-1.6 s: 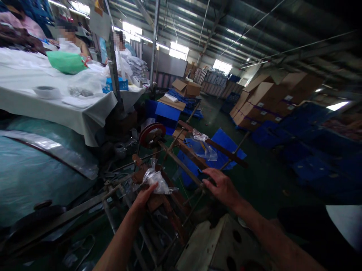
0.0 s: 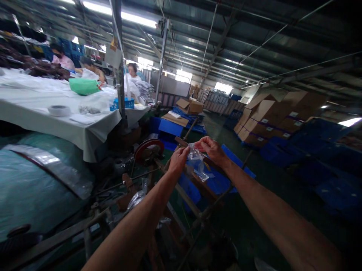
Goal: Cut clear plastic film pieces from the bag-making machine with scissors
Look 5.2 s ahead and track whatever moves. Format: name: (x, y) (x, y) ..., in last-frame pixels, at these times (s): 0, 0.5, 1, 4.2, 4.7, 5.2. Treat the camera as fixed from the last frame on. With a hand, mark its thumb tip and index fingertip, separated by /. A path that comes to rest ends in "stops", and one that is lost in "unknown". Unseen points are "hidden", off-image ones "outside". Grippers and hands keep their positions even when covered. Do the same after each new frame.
clear plastic film strip: (196, 161) (199, 161) (196, 158) hidden (158, 191) (184, 179)
left hand: (189, 147)/(192, 153) (200, 163)/(198, 169) (202, 170)/(199, 178) unknown
right hand: (201, 143)/(199, 145) (201, 155)/(199, 152) (196, 155)/(200, 157) unknown

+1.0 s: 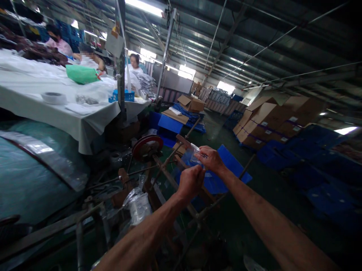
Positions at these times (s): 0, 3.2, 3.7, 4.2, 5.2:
clear plastic film strip: (195, 157) hidden (142, 199) (173, 182) (207, 168)

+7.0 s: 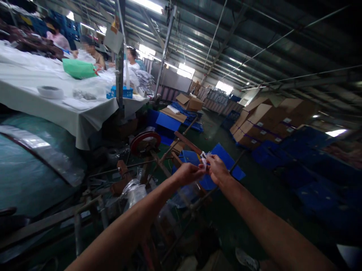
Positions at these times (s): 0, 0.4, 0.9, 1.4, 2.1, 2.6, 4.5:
clear plastic film strip: (204, 160) (204, 160) (202, 160) (182, 180) hidden hidden outside
left hand: (204, 169)/(200, 177) (203, 168)/(206, 167) (201, 152)/(201, 159) (177, 146)/(179, 150) unknown
right hand: (208, 155)/(208, 156) (207, 155)/(209, 156) (207, 155)/(209, 157) (207, 170)/(208, 162) unknown

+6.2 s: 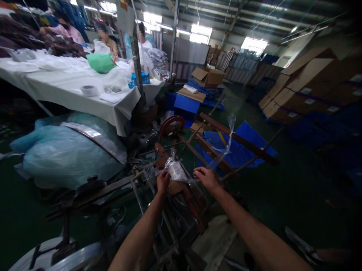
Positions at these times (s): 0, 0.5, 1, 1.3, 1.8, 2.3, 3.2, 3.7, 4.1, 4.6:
clear plastic film strip: (189, 178) (187, 175) (202, 158) (205, 164) (219, 167) (228, 157) (227, 148) stops
right hand: (195, 172)/(194, 172) (182, 171)/(183, 169) (205, 152)/(202, 155) (220, 147)/(218, 151) (225, 146)/(226, 147) (253, 128)/(247, 129) (232, 123)/(231, 121) (239, 128)/(236, 128) (239, 132)/(234, 132) (240, 134)/(233, 134)

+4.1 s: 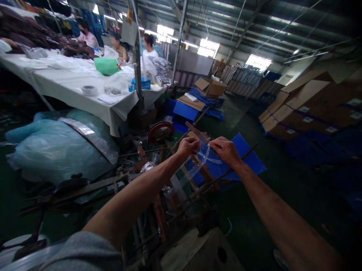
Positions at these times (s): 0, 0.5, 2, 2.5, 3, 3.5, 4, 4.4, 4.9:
clear plastic film strip: (199, 159) (199, 157) (196, 162) (194, 160) (201, 159) (203, 157) (201, 159) (202, 159) (202, 168)
left hand: (201, 141)/(201, 144) (205, 139)/(206, 141) (204, 148)/(206, 147) (204, 147)/(205, 146) (202, 140)/(205, 148) (197, 139)/(200, 148) (197, 138)/(202, 147) (199, 145)/(200, 149) (194, 149)/(197, 148)
right hand: (211, 145)/(208, 144) (212, 147)/(208, 146) (203, 147)/(199, 148) (198, 144)/(197, 145) (206, 141)/(205, 143) (205, 139)/(206, 139) (199, 145)/(204, 147) (200, 142)/(204, 147) (199, 144)/(200, 146)

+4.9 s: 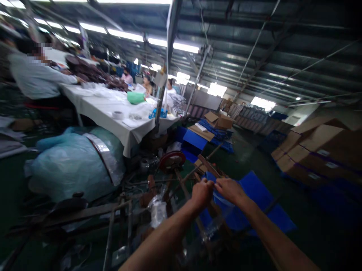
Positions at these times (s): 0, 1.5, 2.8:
clear plastic film strip: (218, 211) (223, 198) (227, 189)
left hand: (210, 185)/(212, 185) (217, 198)/(216, 203) (224, 182)/(223, 184)
right hand: (215, 181)/(215, 183) (224, 177)/(225, 176) (231, 174)/(221, 166)

